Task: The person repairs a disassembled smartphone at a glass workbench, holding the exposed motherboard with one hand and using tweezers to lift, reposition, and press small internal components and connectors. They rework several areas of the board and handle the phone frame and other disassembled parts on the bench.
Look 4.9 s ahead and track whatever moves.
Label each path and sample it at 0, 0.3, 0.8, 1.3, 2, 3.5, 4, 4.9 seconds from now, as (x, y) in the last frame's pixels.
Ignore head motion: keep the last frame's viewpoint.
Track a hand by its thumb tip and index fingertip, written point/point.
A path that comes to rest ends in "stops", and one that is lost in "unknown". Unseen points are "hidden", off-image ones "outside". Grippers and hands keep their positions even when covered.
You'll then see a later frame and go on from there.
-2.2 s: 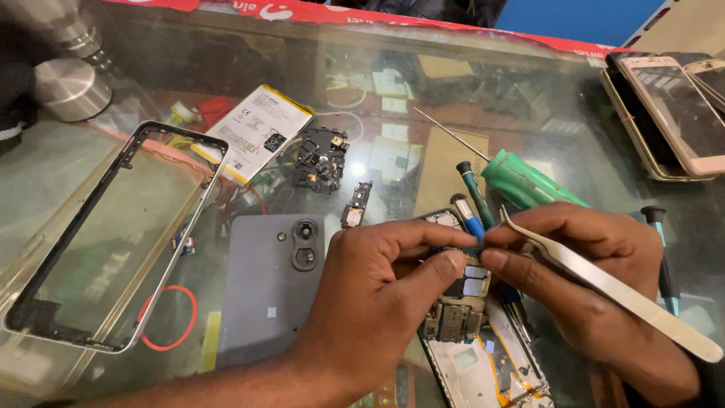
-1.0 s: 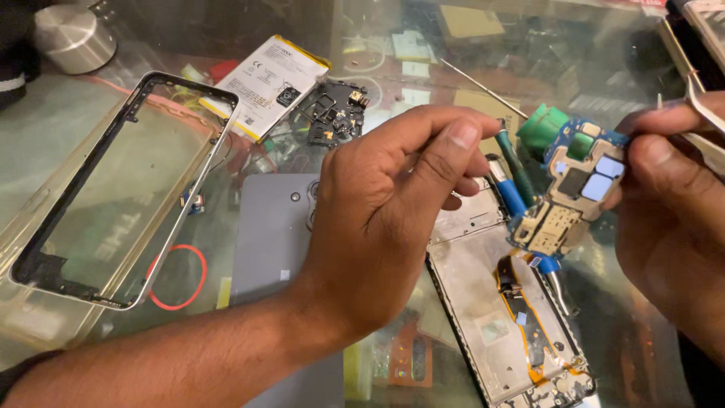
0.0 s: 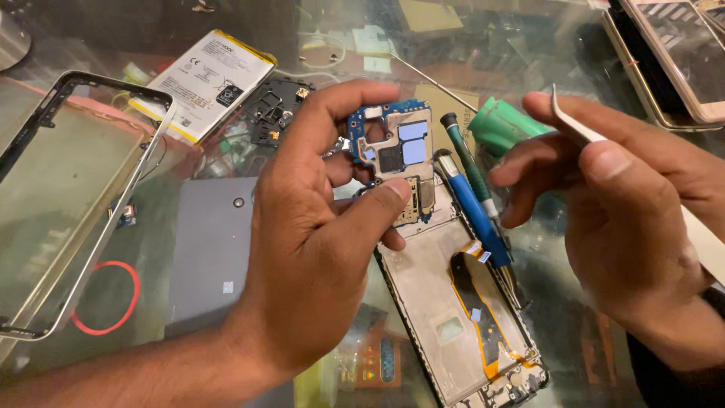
blue phone motherboard: (394, 162) (378, 153) (344, 104) (360, 125) (367, 126) (388, 142) (380, 139) (439, 199)
curved metal tweezers: (685, 221) (654, 112) (658, 136) (662, 161) (660, 177) (588, 219) (604, 165) (603, 219)
left hand: (401, 186)/(395, 97) (376, 182)/(355, 83) (327, 135)/(358, 76) (356, 131)/(386, 93) (368, 138)/(395, 99) (400, 149)/(416, 113) (395, 152)/(416, 118) (445, 235)/(447, 147)
right hand: (601, 153)/(545, 97) (670, 138)/(637, 77) (636, 145)/(623, 95) (616, 153)/(597, 120) (614, 154)/(575, 127) (507, 178)/(487, 145) (642, 146)/(550, 117) (528, 202)/(545, 166)

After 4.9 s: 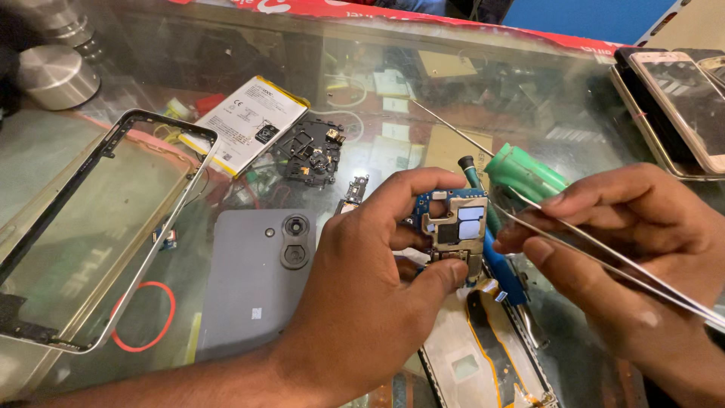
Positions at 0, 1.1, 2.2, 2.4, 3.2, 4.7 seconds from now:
blue phone motherboard: (455, 236) (465, 254) (468, 258) (468, 257) (469, 256) (465, 262)
curved metal tweezers: (617, 263) (593, 269) (591, 270) (591, 270) (590, 269) (578, 268)
left hand: (461, 271)/(464, 188) (465, 285)/(480, 212) (468, 289)/(483, 218) (469, 288)/(483, 219) (466, 291)/(478, 221) (467, 292)/(473, 217)
right hand: (541, 242)/(558, 209) (507, 257)/(508, 229) (515, 260)/(519, 231) (514, 261)/(519, 232) (517, 262)/(513, 238) (502, 262)/(508, 236)

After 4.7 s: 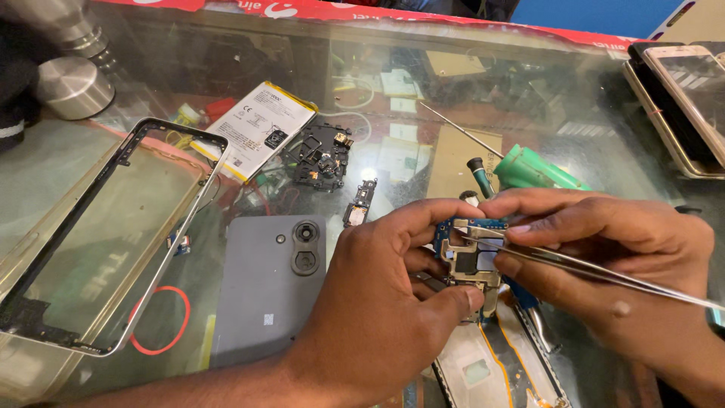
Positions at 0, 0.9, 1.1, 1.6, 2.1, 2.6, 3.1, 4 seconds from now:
blue phone motherboard: (475, 264) (472, 263) (472, 266) (475, 265) (474, 263) (467, 253) (476, 270) (444, 271)
curved metal tweezers: (591, 270) (594, 271) (596, 274) (591, 268) (589, 261) (601, 241) (608, 257) (568, 216)
left hand: (477, 295)/(482, 218) (477, 295)/(481, 218) (475, 297)/(482, 224) (486, 299)/(490, 222) (482, 296)/(488, 218) (471, 263)/(463, 213) (484, 252)/(495, 208) (445, 218)/(454, 199)
right hand: (513, 264)/(519, 238) (513, 264)/(517, 241) (512, 265)/(513, 242) (523, 263)/(527, 235) (520, 261)/(521, 245) (622, 206)/(590, 226) (504, 259)/(508, 230) (557, 253)/(586, 232)

